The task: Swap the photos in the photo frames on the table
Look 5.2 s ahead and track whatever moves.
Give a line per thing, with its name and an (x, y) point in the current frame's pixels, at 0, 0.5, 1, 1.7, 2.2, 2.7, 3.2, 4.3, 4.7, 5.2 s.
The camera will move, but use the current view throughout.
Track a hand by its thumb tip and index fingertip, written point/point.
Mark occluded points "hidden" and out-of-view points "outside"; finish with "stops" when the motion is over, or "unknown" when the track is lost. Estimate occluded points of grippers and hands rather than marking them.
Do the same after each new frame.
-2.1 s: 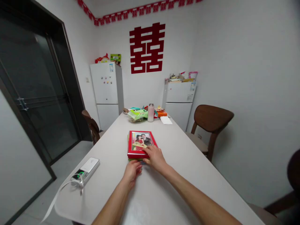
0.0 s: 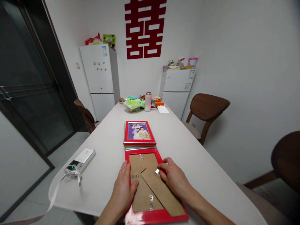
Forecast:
red photo frame: (150, 182) (147, 182) (148, 183) (145, 183) (154, 183) (161, 185) (161, 185) (157, 180) (163, 179) (159, 181)
brown backing board: (151, 182) (147, 183) (147, 183) (145, 183) (153, 183) (145, 179) (140, 179) (107, 180) stops
wedding photo of couple with red dress: hidden hidden hidden hidden hidden hidden hidden (157, 180) (158, 173) (127, 178)
left hand: (134, 181)/(131, 163) (131, 180)/(130, 163) (131, 181)/(130, 163) (131, 181)/(129, 163) (137, 181)/(136, 162) (134, 168)/(135, 170) (128, 167)/(132, 171) (132, 183)/(131, 168) (171, 179)/(153, 152) (118, 169)/(112, 154)
right hand: (161, 170)/(157, 171) (134, 176)/(133, 178) (144, 159)/(142, 160) (156, 207)/(148, 201) (155, 188)/(150, 174) (151, 180)/(145, 167) (156, 165)/(151, 158) (173, 168)/(170, 155) (169, 160)/(169, 145) (170, 164)/(168, 154)

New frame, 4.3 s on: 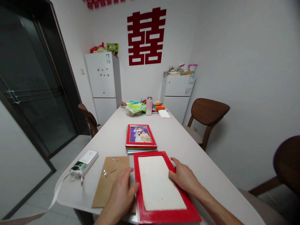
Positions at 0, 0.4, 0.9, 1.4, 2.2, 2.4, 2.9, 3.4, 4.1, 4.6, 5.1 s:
red photo frame: (158, 182) (163, 178) (160, 183) (158, 184) (156, 185) (156, 185) (156, 185) (156, 185) (155, 186) (158, 185) (158, 185)
brown backing board: (113, 180) (113, 180) (113, 180) (113, 180) (113, 180) (113, 180) (113, 180) (113, 180) (113, 180) (112, 179) (122, 174)
wedding photo of couple with red dress: (158, 181) (159, 174) (129, 178) (134, 182) (134, 174) (139, 163) (161, 180) (157, 181) stops
left hand: (134, 183)/(133, 169) (171, 179)/(154, 154) (121, 169)/(115, 155) (117, 178)/(116, 166) (135, 202)/(141, 176) (133, 184)/(134, 167) (133, 180)/(131, 167) (151, 218)/(150, 189) (136, 211)/(137, 185) (104, 206)/(107, 183) (123, 194)/(118, 169)
right hand: (173, 170)/(171, 158) (169, 160)/(169, 147) (170, 166)/(168, 157) (168, 168)/(166, 160) (143, 165)/(149, 148) (150, 160)/(151, 149) (168, 165)/(163, 156) (164, 166)/(157, 160) (156, 170)/(156, 162) (117, 206)/(117, 179) (149, 192)/(141, 166)

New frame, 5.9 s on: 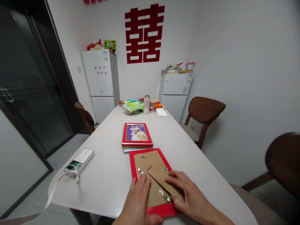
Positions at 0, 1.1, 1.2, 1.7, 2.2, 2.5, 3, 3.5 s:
red photo frame: (153, 179) (145, 176) stops
brown backing board: (153, 178) (145, 175) (145, 175) (144, 175) (146, 175) (146, 175) (144, 176) (143, 176)
left hand: (159, 224)/(151, 180) (142, 219)/(144, 194) (142, 219)/(144, 195) (142, 220)/(140, 201) (142, 220)/(139, 202) (142, 220)/(139, 202) (142, 221)/(139, 204) (142, 221)/(139, 205)
right hand: (176, 198)/(164, 182) (151, 196)/(147, 195) (148, 195)/(144, 196) (155, 197)/(146, 199) (155, 168)/(154, 171) (156, 168)/(155, 172) (139, 170)/(138, 171) (132, 171)/(133, 176)

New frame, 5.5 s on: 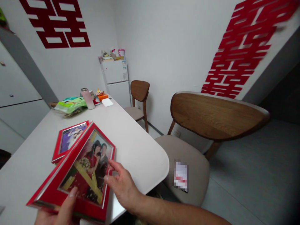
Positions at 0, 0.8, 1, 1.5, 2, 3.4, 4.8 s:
red photo frame: (83, 172) (121, 139) (122, 137) (121, 139) stops
wedding photo of couple with red dress: (90, 167) (121, 138) (121, 135) (121, 138) stops
red photo frame: (70, 139) (70, 139) (70, 139) (70, 139) (72, 149) (86, 196) (84, 196)
brown backing board: hidden hidden hidden hidden hidden (64, 209) (54, 214)
purple wedding photo with cream paper insert: (72, 137) (72, 137) (72, 137) (72, 137) (74, 146) hidden hidden
left hand: (74, 184)/(69, 171) (117, 155)/(106, 147) (118, 152)/(111, 145) (89, 151)/(87, 149) (65, 162)/(66, 160) (93, 223)/(95, 198) (54, 219)/(54, 199)
right hand: (105, 178)/(108, 158) (131, 135)/(128, 129) (130, 132)/(127, 127) (106, 136)/(103, 130) (82, 161)/(77, 158) (100, 176)/(96, 169) outside

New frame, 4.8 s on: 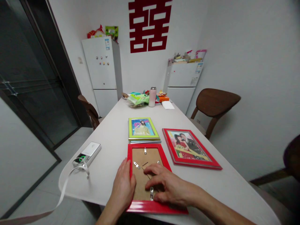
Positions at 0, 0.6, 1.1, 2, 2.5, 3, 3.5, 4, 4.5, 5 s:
red photo frame: (151, 174) (151, 175) (151, 175) (159, 178) (158, 174) (161, 174) (162, 174) (159, 174) (157, 175) (158, 178)
brown backing board: (151, 174) (151, 174) (152, 175) (151, 168) (114, 173) (115, 175) (107, 179) stops
purple wedding photo with cream paper insert: hidden hidden hidden hidden (157, 173) (160, 171) (149, 164) (117, 169) (131, 177) (133, 175)
left hand: (131, 174)/(130, 161) (131, 174)/(131, 160) (132, 174)/(130, 160) (138, 166)/(136, 157) (104, 168)/(104, 166) (124, 175)/(121, 161) (156, 186)/(162, 168) (102, 168)/(97, 160) (112, 186)/(112, 176) (126, 203)/(133, 178)
right hand: (154, 196)/(145, 190) (148, 192)/(144, 188) (144, 152)/(143, 152) (155, 172)/(149, 160) (170, 168)/(170, 157) (175, 164)/(174, 148) (171, 158)/(170, 141) (172, 163)/(171, 151) (172, 168)/(170, 158) (143, 164)/(139, 163)

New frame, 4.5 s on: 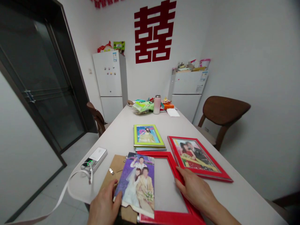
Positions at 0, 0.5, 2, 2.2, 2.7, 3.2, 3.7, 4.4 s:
brown backing board: (114, 178) (114, 178) (114, 178) (114, 178) (114, 178) (117, 183) (115, 185) (166, 185)
purple wedding photo with cream paper insert: (136, 183) (138, 181) (163, 181) (163, 180) (163, 182) (163, 184) (163, 184) hidden
left hand: (118, 191)/(118, 182) (132, 210)/(139, 185) (155, 209)/(151, 183) (163, 211)/(156, 183) outside/(162, 190) (134, 223)/(130, 184) (113, 209)/(111, 183) (172, 219)/(165, 185)
right hand: (178, 177)/(176, 166) (148, 171)/(145, 170) (172, 166)/(164, 162) (171, 166)/(169, 166) (170, 173)/(168, 170) (156, 174)/(152, 166) (124, 215)/(119, 186) (191, 211)/(176, 186)

